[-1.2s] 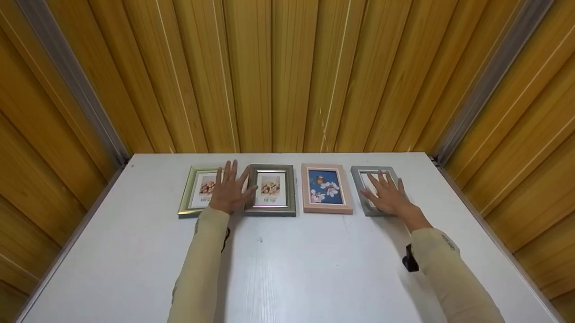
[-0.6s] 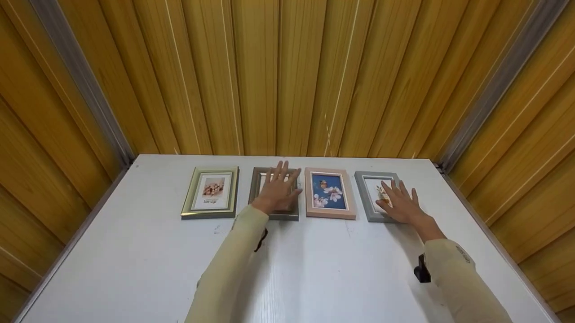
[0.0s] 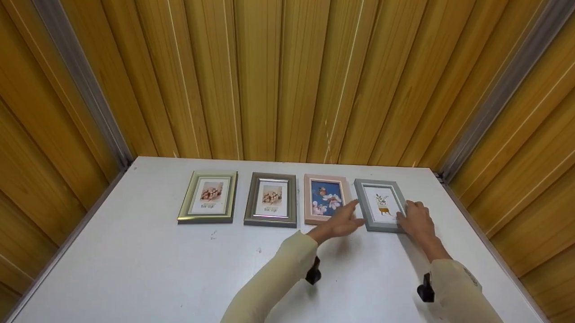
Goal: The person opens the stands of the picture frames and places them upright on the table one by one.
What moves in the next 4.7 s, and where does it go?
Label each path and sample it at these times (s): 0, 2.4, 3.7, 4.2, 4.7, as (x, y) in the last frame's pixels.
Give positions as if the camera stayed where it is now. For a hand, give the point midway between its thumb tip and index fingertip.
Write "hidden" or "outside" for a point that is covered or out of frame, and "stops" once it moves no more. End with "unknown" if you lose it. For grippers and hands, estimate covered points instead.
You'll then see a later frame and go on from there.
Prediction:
blue-gray picture frame with plant print: (383, 205) (372, 191) (315, 198) (316, 195) (332, 193)
left hand: (368, 212) (356, 201) (300, 213) (309, 200) (337, 207)

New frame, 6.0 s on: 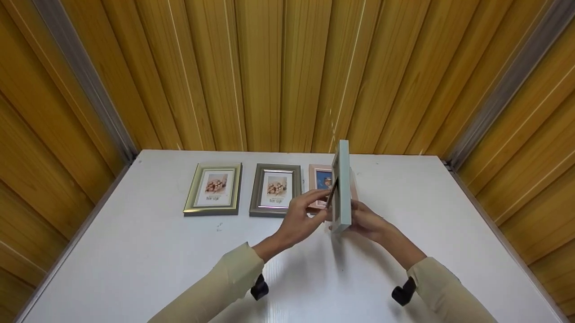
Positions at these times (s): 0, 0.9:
left hand: (336, 202) (320, 193)

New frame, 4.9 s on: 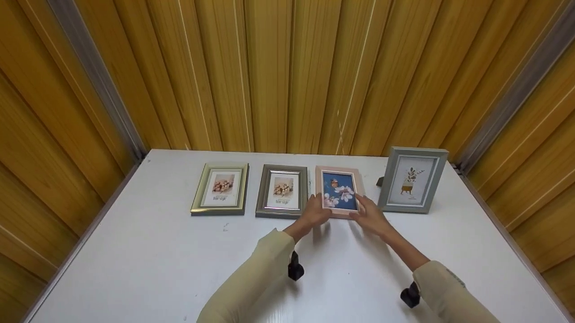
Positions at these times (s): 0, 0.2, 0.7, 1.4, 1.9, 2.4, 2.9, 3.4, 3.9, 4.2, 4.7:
pink picture frame with blue flower print: (340, 192) (339, 191) (340, 194) (337, 192) (333, 192) (327, 195) (328, 198) (335, 201) stops
right hand: (359, 206) (355, 207) (367, 205) (369, 204) (360, 206) (352, 212) (338, 220) (340, 222) stops

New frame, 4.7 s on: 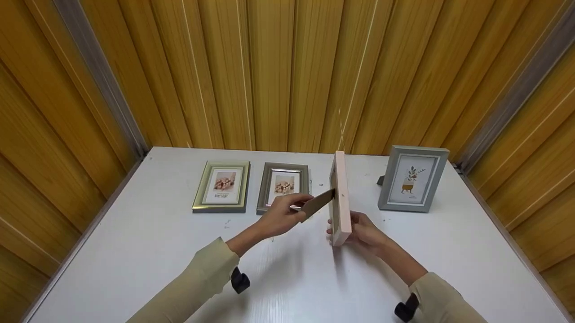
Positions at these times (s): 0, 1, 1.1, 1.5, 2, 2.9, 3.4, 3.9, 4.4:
pink picture frame with blue flower print: (340, 198) (339, 182) (341, 179) (343, 173) (348, 171) stops
left hand: (318, 210) (318, 199) (320, 195) (323, 189) (325, 186) (303, 189) (267, 197) stops
right hand: (342, 222) (363, 199) (368, 195) (372, 188) (374, 187) (369, 203) (325, 213) (310, 213) (316, 208)

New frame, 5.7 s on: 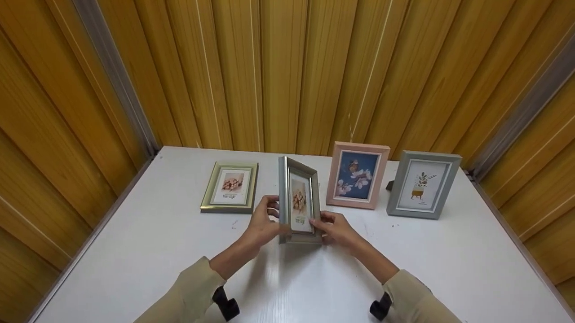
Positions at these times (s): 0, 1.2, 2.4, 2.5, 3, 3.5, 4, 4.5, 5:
silver-gray metallic picture frame: (299, 200) (330, 196) (320, 200) (315, 201) (301, 198) (294, 176) (297, 169) (297, 172) (296, 168)
left hand: (293, 217) (332, 212) (313, 206) (311, 207) (282, 207) (274, 187) (276, 179) (274, 182) (222, 190)
right hand: (316, 220) (326, 216) (330, 220) (329, 218) (329, 210) (322, 193) (321, 192) (321, 196) (274, 215)

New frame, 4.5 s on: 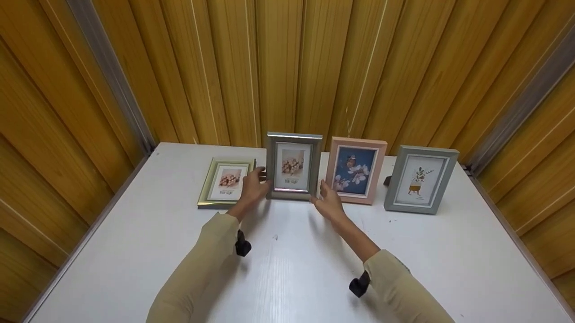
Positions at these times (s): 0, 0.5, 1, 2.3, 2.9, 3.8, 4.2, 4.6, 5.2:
gold-green metallic picture frame: (228, 182) (228, 182) (226, 182) (235, 194) (295, 202) (334, 210) (336, 199) (338, 201) (333, 198)
left hand: (271, 178) (219, 186) (203, 189) (223, 211) (277, 219) (334, 231) (340, 227) (331, 224) (313, 220)
right hand: (319, 192) (271, 211) (248, 205) (269, 208) (322, 218) (337, 230) (330, 235) (332, 234) (338, 229)

